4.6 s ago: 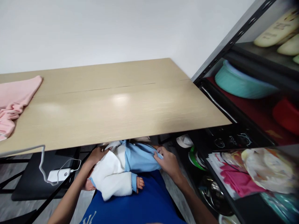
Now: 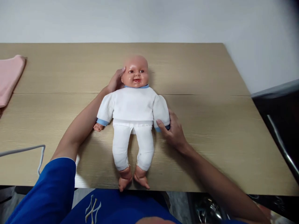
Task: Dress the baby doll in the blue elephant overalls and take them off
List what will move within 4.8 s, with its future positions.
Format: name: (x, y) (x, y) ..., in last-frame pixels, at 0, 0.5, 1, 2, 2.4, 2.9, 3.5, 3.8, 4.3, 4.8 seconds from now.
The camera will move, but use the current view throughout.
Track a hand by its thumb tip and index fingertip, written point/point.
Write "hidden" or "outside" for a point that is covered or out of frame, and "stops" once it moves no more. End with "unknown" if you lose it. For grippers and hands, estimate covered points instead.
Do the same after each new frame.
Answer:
baby doll in white clothes: (134, 116) (134, 117) (134, 116) (133, 106) (135, 110) stops
blue elephant overalls: (162, 213) (162, 213) (162, 213) (162, 213) (162, 213) (150, 178) (147, 185) outside outside outside
left hand: (124, 63)/(136, 70) (129, 66)/(133, 68) (130, 68)/(133, 71) (128, 61)/(122, 63) outside (141, 162)/(137, 149) (125, 182)/(123, 170) outside outside outside/(140, 207)
right hand: (157, 121)/(161, 109) (158, 121)/(161, 111) (157, 120)/(163, 109) (161, 111)/(168, 98) (148, 207)/(146, 204) (153, 193)/(149, 183) (161, 177)/(161, 173) (153, 215)/(155, 219) outside outside/(149, 201)

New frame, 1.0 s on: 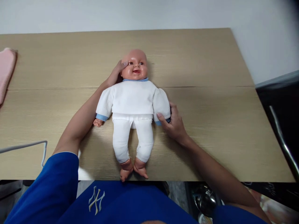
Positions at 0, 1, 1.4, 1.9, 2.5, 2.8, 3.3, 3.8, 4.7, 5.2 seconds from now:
baby doll in white clothes: (133, 110) (132, 99) stops
blue elephant overalls: (161, 201) (161, 201) (161, 201) (149, 169) (147, 176) outside outside outside (147, 216) (143, 199)
left hand: (128, 60)/(131, 62) (125, 51)/(119, 54) outside (141, 155)/(137, 142) (125, 173)/(124, 162) outside outside outside/(140, 197) outside/(130, 200) (135, 212)/(133, 187)
right hand: (157, 114)/(163, 103) (161, 104)/(168, 91) (148, 195)/(146, 192) (153, 183)/(148, 174) (160, 168)/(160, 164) (153, 202)/(154, 205) outside outside/(148, 191) (153, 216)/(138, 176) (136, 191)/(133, 168)

